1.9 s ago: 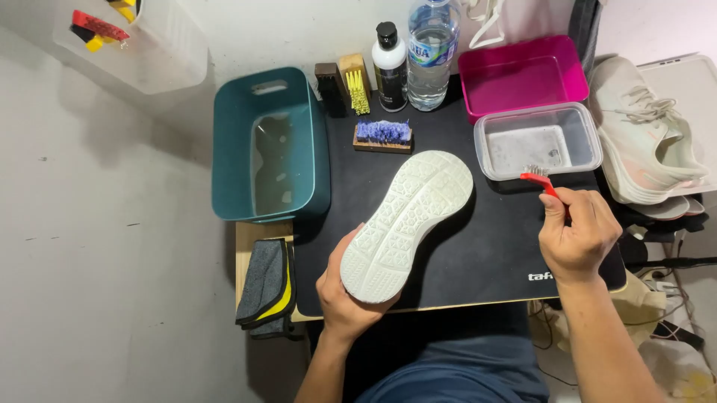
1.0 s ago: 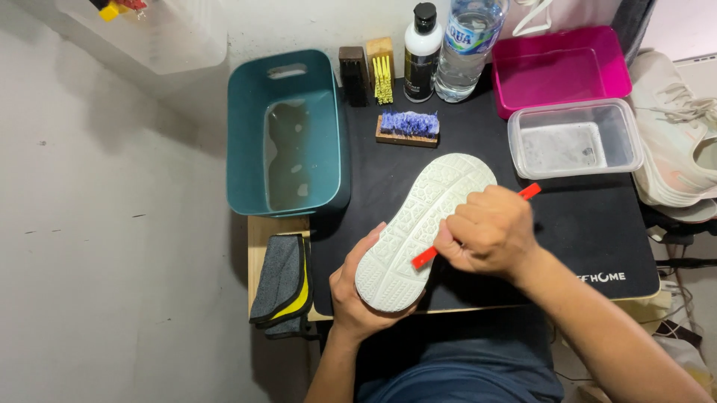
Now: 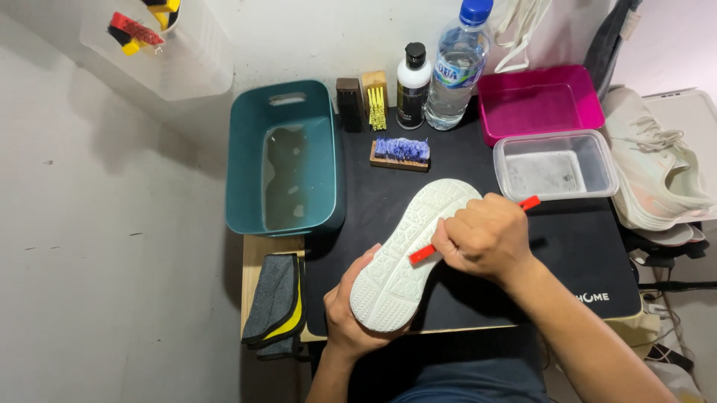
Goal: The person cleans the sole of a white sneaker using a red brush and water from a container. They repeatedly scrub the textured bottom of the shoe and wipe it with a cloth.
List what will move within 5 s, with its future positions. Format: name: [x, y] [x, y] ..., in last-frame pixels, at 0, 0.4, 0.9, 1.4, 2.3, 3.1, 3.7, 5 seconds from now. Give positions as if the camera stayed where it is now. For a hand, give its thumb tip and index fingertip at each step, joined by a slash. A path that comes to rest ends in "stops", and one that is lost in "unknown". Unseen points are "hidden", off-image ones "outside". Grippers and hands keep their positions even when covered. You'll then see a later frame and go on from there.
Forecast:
white sneaker with textured sole: [411, 251] [418, 250] [422, 252] [422, 251] [424, 251] [427, 253] [426, 254] [433, 257]
red long-handled brush: [474, 229] [502, 241] [513, 261] [507, 258] [483, 276] [505, 258] [494, 261] [593, 168]
left hand: [417, 319]/[369, 254] [420, 315]/[370, 253] [424, 315]/[370, 255] [425, 313]/[371, 254] [426, 314]/[376, 255] [429, 316]/[377, 257] [426, 315]/[377, 258] [438, 314]/[387, 255]
right hand: [440, 217]/[466, 243] [470, 221]/[490, 255] [481, 235]/[524, 271] [485, 255]/[464, 229] [470, 283]/[435, 264] [462, 256]/[485, 260] [442, 264]/[473, 273] [587, 172]/[565, 172]

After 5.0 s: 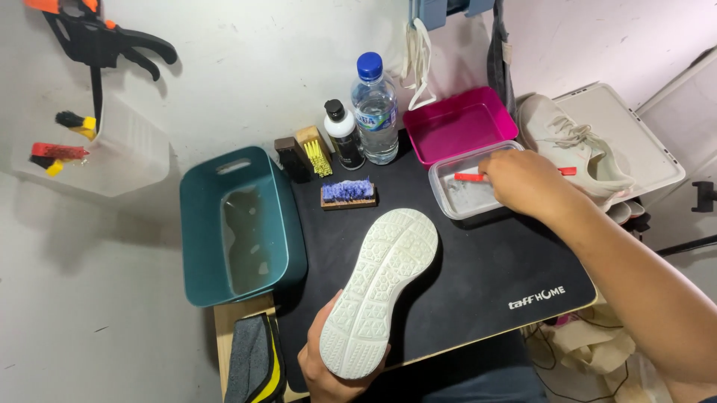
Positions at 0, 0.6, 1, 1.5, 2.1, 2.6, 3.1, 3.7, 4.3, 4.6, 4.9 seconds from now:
red long-handled brush: [513, 175] [526, 174] [521, 199] [531, 210] [530, 207] [447, 266] [409, 277] [407, 279] [411, 277] [417, 277] [419, 278]
left hand: [391, 346]/[333, 299] [394, 348]/[334, 301] [391, 342]/[331, 296] [392, 335]/[339, 298] [393, 339]/[336, 294] [389, 348]/[325, 300] [381, 353]/[324, 311] [377, 361]/[324, 313] stops
right hand: [509, 180]/[492, 182] [526, 179]/[494, 171] [535, 208]/[501, 185] [525, 208]/[515, 193] [527, 204]/[513, 194] [412, 259]/[446, 279] [381, 276]/[404, 293] [379, 273]/[404, 295] [383, 267]/[406, 293] [390, 266]/[414, 294] [390, 270]/[414, 296]

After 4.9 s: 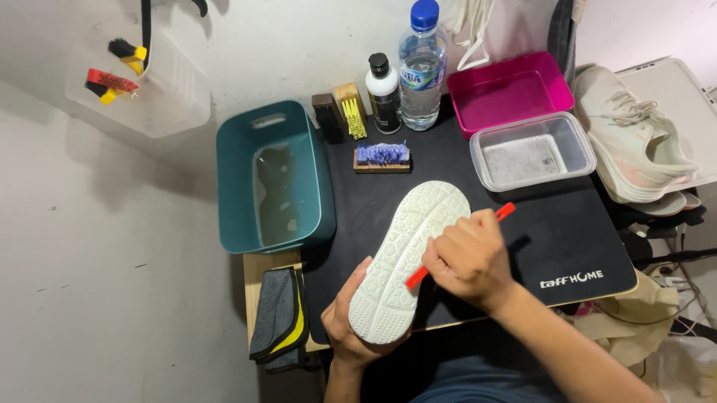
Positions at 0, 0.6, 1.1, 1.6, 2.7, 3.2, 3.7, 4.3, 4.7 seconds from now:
red long-handled brush: [459, 246] [438, 269] [466, 230] [449, 258] [496, 223] [463, 245] [455, 220] [431, 246] [438, 236]
right hand: [430, 235]/[452, 264] [407, 262]/[432, 283] [442, 213]/[455, 246] [420, 244]/[442, 271] [469, 201]/[484, 235] [431, 226]/[455, 259] [415, 216]/[441, 236] [391, 246]/[421, 260] [398, 230]/[426, 251]

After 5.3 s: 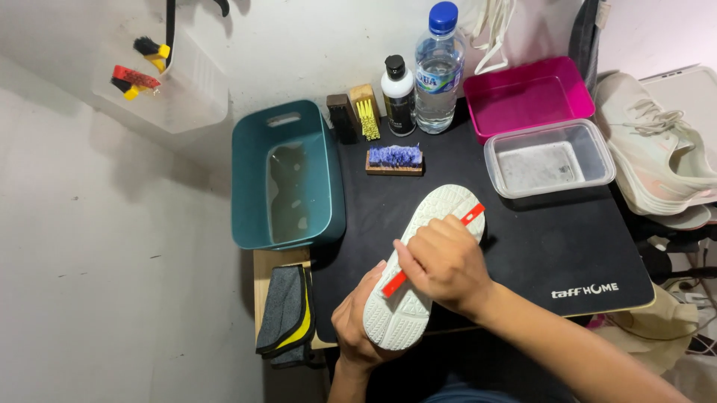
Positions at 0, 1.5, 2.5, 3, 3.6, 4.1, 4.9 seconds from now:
red long-handled brush: [434, 250] [473, 252] [495, 270] [479, 283] [506, 244] [460, 283] [464, 269]
left hand: [399, 318]/[375, 274] [425, 334]/[378, 277] [429, 318]/[381, 266] [431, 320]/[381, 268] [425, 322]/[380, 266] [410, 310]/[380, 267] [422, 319]/[381, 269]
right hand: [395, 242]/[423, 261] [436, 224]/[458, 253] [460, 239]/[476, 268] [440, 257]/[463, 289] [465, 218]/[489, 253] [418, 271]/[446, 295] [420, 275]/[445, 281]

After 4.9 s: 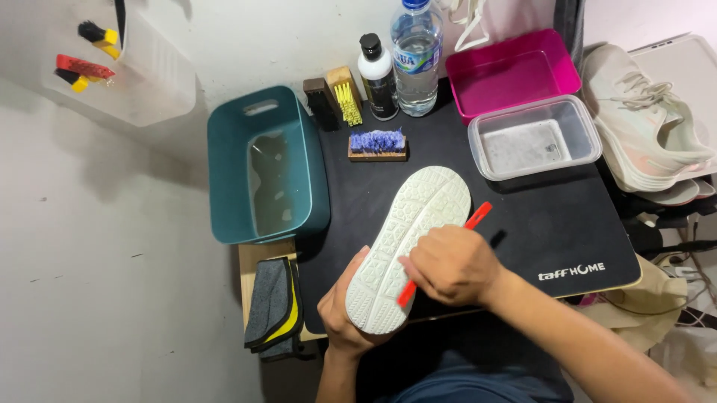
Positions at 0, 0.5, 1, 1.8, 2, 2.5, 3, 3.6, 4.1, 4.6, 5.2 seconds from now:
red long-handled brush: [445, 255] [478, 199] [433, 243] [415, 259] [461, 196] [436, 207] [421, 234] [456, 195] [432, 211] [518, 243] [553, 254]
left hand: [403, 307]/[360, 258] [407, 317]/[359, 257] [400, 315]/[356, 259] [381, 307]/[354, 262] [383, 312]/[356, 262] [381, 310]/[354, 262] [380, 313]/[353, 263] [385, 304]/[357, 260] [386, 306]/[355, 261] [413, 314]/[354, 256] [419, 316]/[341, 266]
right hand: [399, 263]/[426, 267] [430, 184]/[459, 211] [381, 244]/[415, 257] [365, 259]/[396, 272] [417, 177]/[441, 209] [391, 193]/[419, 220] [376, 232]/[403, 247] [412, 178]/[436, 203] [391, 199]/[416, 220] [497, 213]/[519, 243] [549, 248]/[539, 232]

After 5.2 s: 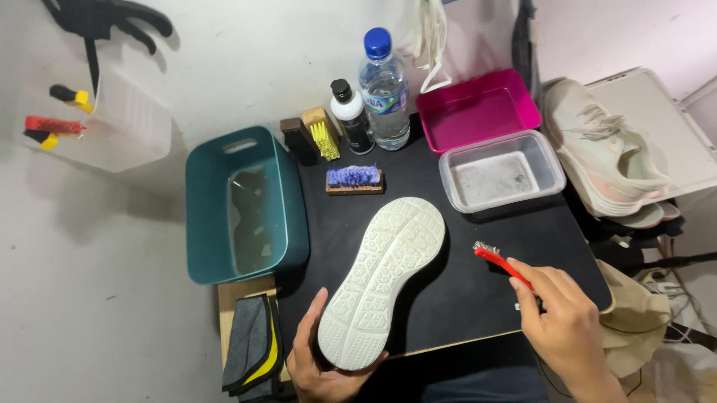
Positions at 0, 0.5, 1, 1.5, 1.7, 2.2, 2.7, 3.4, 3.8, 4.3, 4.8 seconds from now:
gray and yellow cloth: [253, 347] [253, 347] [244, 360] [440, 347] [415, 256] [396, 312] [383, 335] [382, 266] [366, 365] [401, 271] [411, 346]
left hand: [393, 354]/[314, 306] [292, 381]/[233, 354] [250, 376]/[240, 387] outside/[318, 397] [386, 380]/[295, 327] [361, 346]/[319, 308] [332, 350]/[316, 313] [353, 356]/[313, 312] [330, 331]/[324, 305] [356, 351]/[319, 305] [363, 342]/[319, 301]
right hand: [520, 278]/[509, 262] [438, 302]/[441, 287] [392, 382]/[390, 372] [441, 351]/[438, 327] [413, 266]/[409, 243] [372, 342]/[355, 320] [347, 362]/[323, 361] [377, 272]/[368, 264] outside/[297, 387] [417, 285]/[382, 261] [415, 359]/[381, 344]

